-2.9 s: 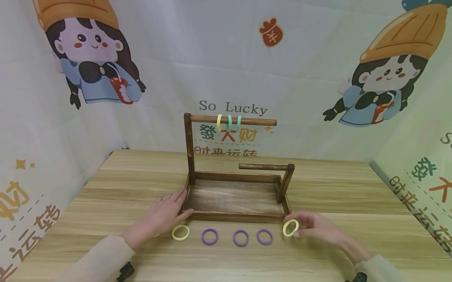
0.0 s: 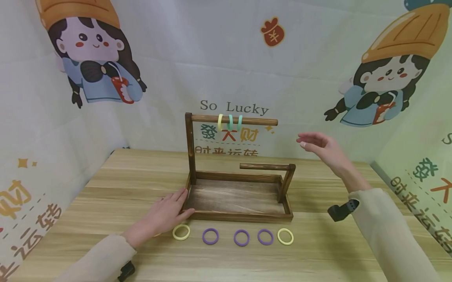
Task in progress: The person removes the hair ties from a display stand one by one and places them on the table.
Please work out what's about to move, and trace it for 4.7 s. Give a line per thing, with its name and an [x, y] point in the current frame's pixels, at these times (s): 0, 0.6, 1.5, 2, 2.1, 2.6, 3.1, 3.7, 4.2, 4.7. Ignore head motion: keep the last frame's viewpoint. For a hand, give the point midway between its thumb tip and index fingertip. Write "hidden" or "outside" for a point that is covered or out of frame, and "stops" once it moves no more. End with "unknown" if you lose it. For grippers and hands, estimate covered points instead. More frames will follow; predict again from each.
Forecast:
mint green hair tie: [240, 123] [240, 123] [240, 123] [240, 123] [240, 123] [240, 123] [248, 121] [259, 122] [271, 122] [280, 122]
right hand: [289, 139] [276, 121] [241, 118] [233, 121] [232, 122] [231, 122] [238, 121] [248, 123] [258, 122] [267, 123]

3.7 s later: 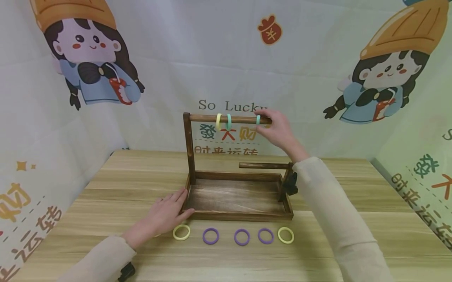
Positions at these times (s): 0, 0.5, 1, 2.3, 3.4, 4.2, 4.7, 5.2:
mint green hair tie: [258, 121] [269, 120] [278, 121] [292, 136] [302, 156] [314, 174] [314, 191] [311, 210]
right hand: [247, 122] [257, 121] [265, 122] [281, 135] [290, 153] [302, 169] [302, 185] [298, 202]

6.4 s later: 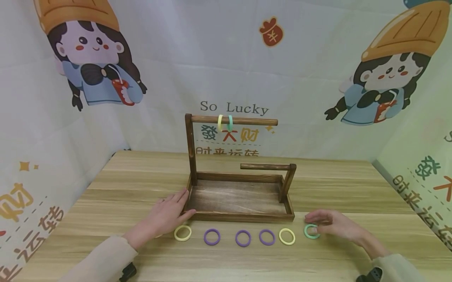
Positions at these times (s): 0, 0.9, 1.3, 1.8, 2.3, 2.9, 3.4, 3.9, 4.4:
right hand: [297, 217] [306, 170] [307, 154] [301, 133] [286, 117] [256, 112] [234, 113] [225, 119] [224, 122]

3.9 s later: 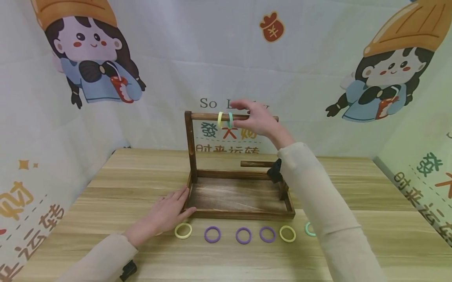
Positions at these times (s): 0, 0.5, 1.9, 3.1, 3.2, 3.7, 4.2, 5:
mint green hair tie: [230, 120] [230, 120] [239, 119] [259, 119] [261, 119] [270, 119] [276, 120] [290, 126]
right hand: [225, 116] [224, 120] [231, 121] [249, 121] [250, 121] [259, 122] [265, 122] [278, 126]

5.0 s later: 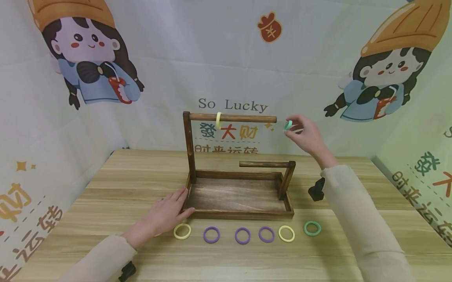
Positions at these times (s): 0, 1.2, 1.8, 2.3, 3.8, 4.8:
mint green hair tie: [288, 126] [305, 154] [314, 171] [323, 188] [341, 225] [340, 226]
right hand: [276, 126] [293, 152] [301, 167] [309, 183] [320, 206] [307, 153]

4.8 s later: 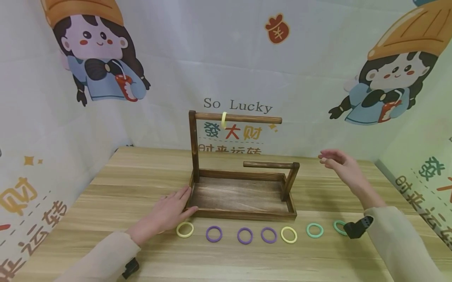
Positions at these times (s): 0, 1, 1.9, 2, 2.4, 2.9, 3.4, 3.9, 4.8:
yellow hair tie: [223, 120] [223, 120] [223, 120] [223, 120] [223, 120] [224, 120] [223, 119] [228, 117] [253, 118]
right hand: [311, 154] [275, 118] [235, 111] [231, 111] [222, 113] [217, 119] [216, 120] [220, 120] [242, 120]

